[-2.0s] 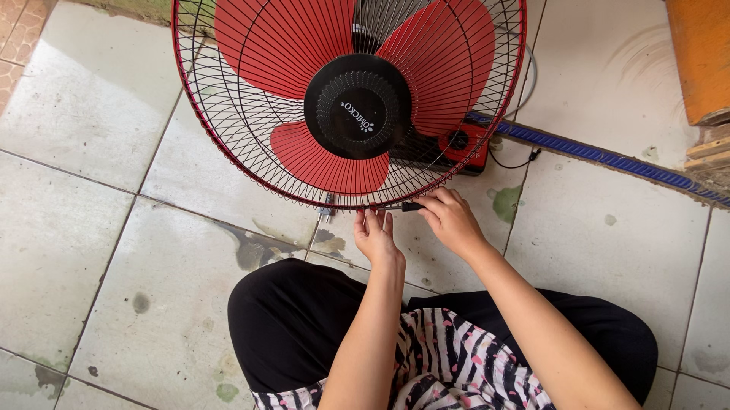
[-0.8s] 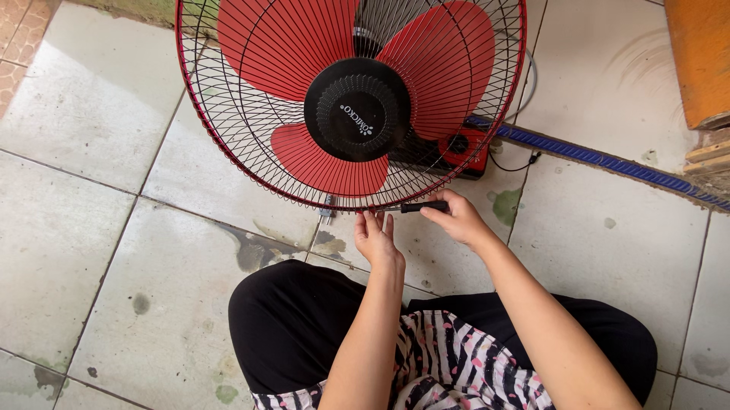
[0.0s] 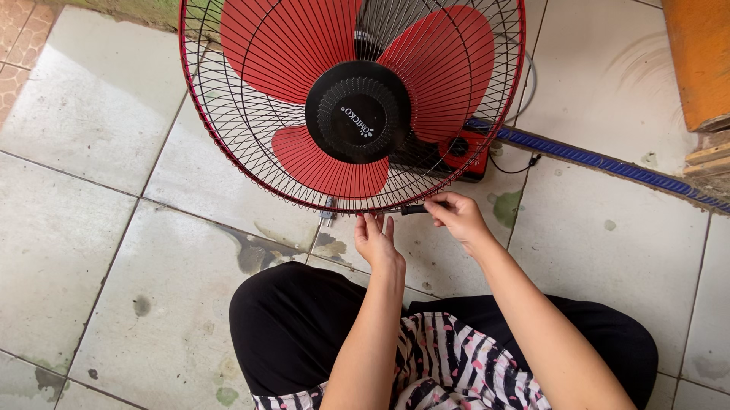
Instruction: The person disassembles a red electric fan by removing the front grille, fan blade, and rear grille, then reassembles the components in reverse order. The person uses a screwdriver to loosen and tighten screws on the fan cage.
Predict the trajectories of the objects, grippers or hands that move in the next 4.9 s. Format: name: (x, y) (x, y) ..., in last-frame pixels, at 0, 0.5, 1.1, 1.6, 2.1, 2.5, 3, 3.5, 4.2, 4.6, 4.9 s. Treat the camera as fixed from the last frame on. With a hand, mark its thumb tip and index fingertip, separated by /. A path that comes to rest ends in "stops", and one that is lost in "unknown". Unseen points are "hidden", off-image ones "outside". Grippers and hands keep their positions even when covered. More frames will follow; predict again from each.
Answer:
black-handled screwdriver: (413, 210) (412, 207) (412, 212) (412, 209) (412, 209) (412, 209) (412, 212) (412, 213) (405, 220) (432, 227) (432, 227)
black front fan grille: (358, 115) (358, 115) (358, 115) (358, 115) (358, 115) (358, 115) (358, 115) (358, 115) (358, 115) (358, 115) (347, 126)
left hand: (366, 216)/(365, 210) (366, 216)/(365, 211) (366, 216)/(366, 211) (366, 216)/(365, 211) (367, 216)/(365, 211) (366, 215)/(364, 211) (366, 216)/(365, 210) (366, 217)/(364, 211) (468, 224)/(466, 211) (517, 64)/outside (515, 52)/(500, 11)
right hand: (426, 208)/(426, 203) (432, 201)/(436, 193) (434, 203)/(433, 199) (432, 206)/(435, 190) (436, 209)/(441, 185) (438, 199)/(440, 195) (427, 221)/(426, 209) (427, 220)/(425, 206) (449, 224)/(443, 216) (527, 81)/(519, 79) (516, 42)/(503, 39)

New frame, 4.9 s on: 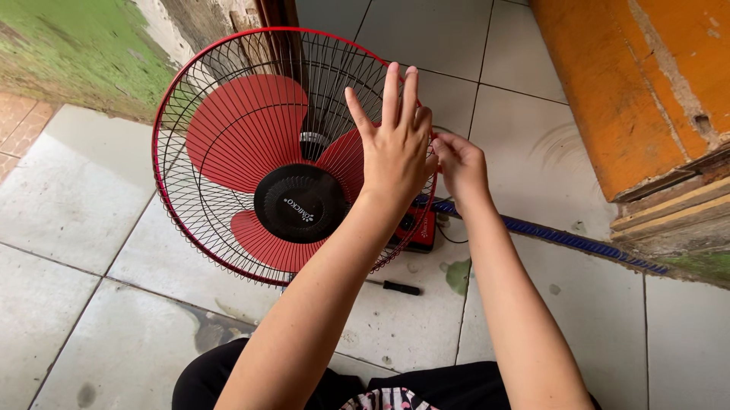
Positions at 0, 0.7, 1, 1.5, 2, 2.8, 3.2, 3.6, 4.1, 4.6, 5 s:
black front fan grille: (299, 205) (295, 205) (290, 208) (291, 208) (295, 202) (328, 215) (389, 217) (570, 235) (694, 318) (686, 384) (670, 395)
left hand: (430, 148)/(413, 121) (423, 133)/(408, 107) (413, 149)/(401, 112) (417, 161)/(406, 118) (431, 158)/(420, 131) (247, 180)/(197, 157) (207, 190)/(203, 169) (364, 155)/(348, 128) (545, 224)/(515, 194) (580, 300)/(549, 282) (571, 314)/(543, 313)
right hand: (436, 139)/(428, 136) (435, 138)/(426, 141) (431, 136)/(418, 136) (432, 136)/(420, 136) (446, 144)/(434, 143) (501, 164)/(490, 171) (574, 178)/(563, 185) (714, 227)/(705, 235) outside outside outside

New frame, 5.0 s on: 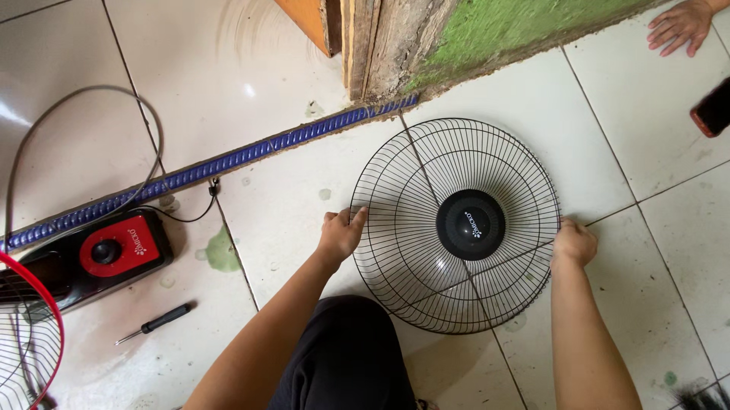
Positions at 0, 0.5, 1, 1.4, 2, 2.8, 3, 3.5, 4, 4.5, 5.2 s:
black front fan grille: (470, 224) (460, 220) outside stops
red grille rim ring: (23, 336) (23, 336) (23, 336) (23, 336) outside outside outside outside outside outside outside
left hand: (364, 210)/(355, 218) (361, 208)/(358, 214) (359, 209)/(346, 204) (283, 213)/(277, 195) outside outside outside outside outside outside outside
right hand: (568, 220)/(561, 221) (569, 220)/(564, 224) (557, 216)/(569, 209) (422, 175)/(425, 164) outside outside outside outside outside outside outside

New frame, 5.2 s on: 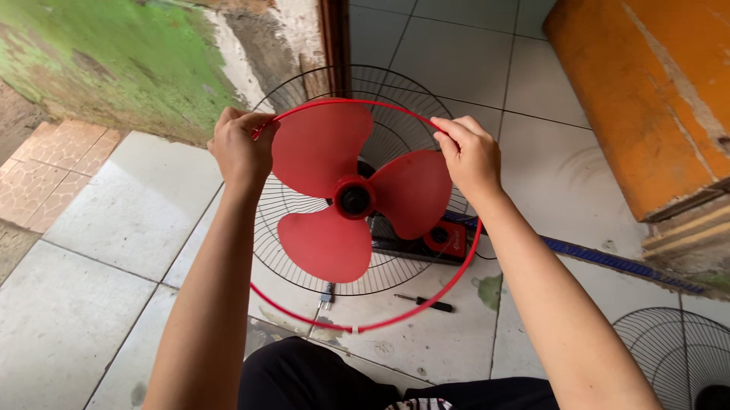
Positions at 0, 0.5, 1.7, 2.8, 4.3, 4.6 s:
red grille rim ring: (359, 214) (482, 239) (522, 296) (555, 294) stops
left hand: (275, 124)/(272, 116) (439, 135)/(439, 130) (493, 204)/(502, 194) (483, 221)/(505, 192) (349, 225)/(333, 184) (346, 225)/(334, 185)
right hand: (439, 132)/(436, 122) (584, 179)/(589, 171) (620, 321)/(629, 310) (505, 231)/(511, 214) (343, 212)/(355, 192) (344, 213)/(362, 204)

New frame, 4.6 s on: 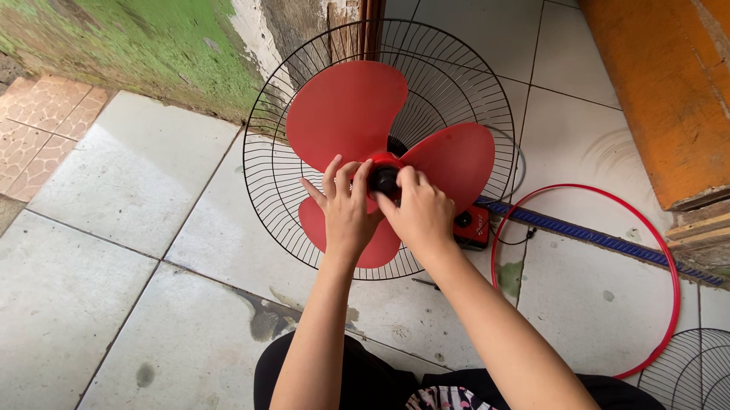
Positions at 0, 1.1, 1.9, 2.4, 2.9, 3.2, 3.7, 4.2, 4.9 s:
black blade locking cap: (386, 181) (382, 182) (390, 186) (412, 192) (540, 213) (605, 254) (579, 291) (571, 295) (569, 294)
left hand: (378, 206)/(369, 162) (382, 207)/(370, 163) (380, 205)/(373, 164) (397, 208)/(369, 163) (510, 225)/(522, 201) (582, 272)/(605, 244) (557, 311)/(563, 286) (552, 296)/(545, 295) (541, 310)/(549, 287)
right hand: (379, 193)/(398, 184) (383, 200)/(389, 176) (383, 197)/(402, 183) (403, 201)/(423, 193) (529, 225)/(552, 213) (594, 263)/(614, 252) (569, 298)/(582, 287) (587, 297)/(591, 294) (564, 305)/(574, 294)

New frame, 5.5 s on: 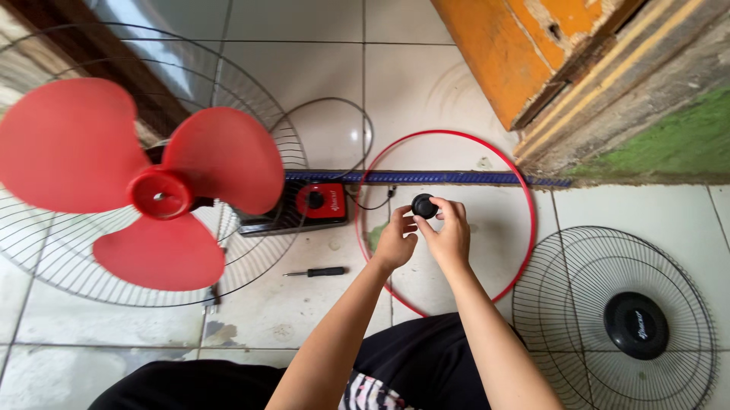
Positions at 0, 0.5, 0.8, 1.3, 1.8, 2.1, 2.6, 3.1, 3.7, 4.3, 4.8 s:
black blade locking cap: (424, 206) (323, 178) (218, 196) (175, 201) (168, 200) (173, 199) (175, 200) (174, 199) (182, 198) (182, 198) (176, 203)
left hand: (412, 235)/(410, 207) (320, 214)/(305, 183) (221, 214)/(154, 188) (191, 213)/(152, 183) (194, 212)/(156, 181) (204, 207)/(153, 182) (199, 208)/(157, 182) (204, 208)/(160, 182) (205, 208)/(154, 185) stops
right hand: (417, 218)/(432, 200) (315, 189)/(329, 167) (217, 208)/(220, 181) (188, 214)/(164, 190) (175, 217)/(148, 181) (185, 212)/(156, 180) (180, 214)/(157, 184) (175, 217)/(159, 177) (181, 216)/(165, 175) (193, 215)/(168, 177) (189, 214)/(164, 176)

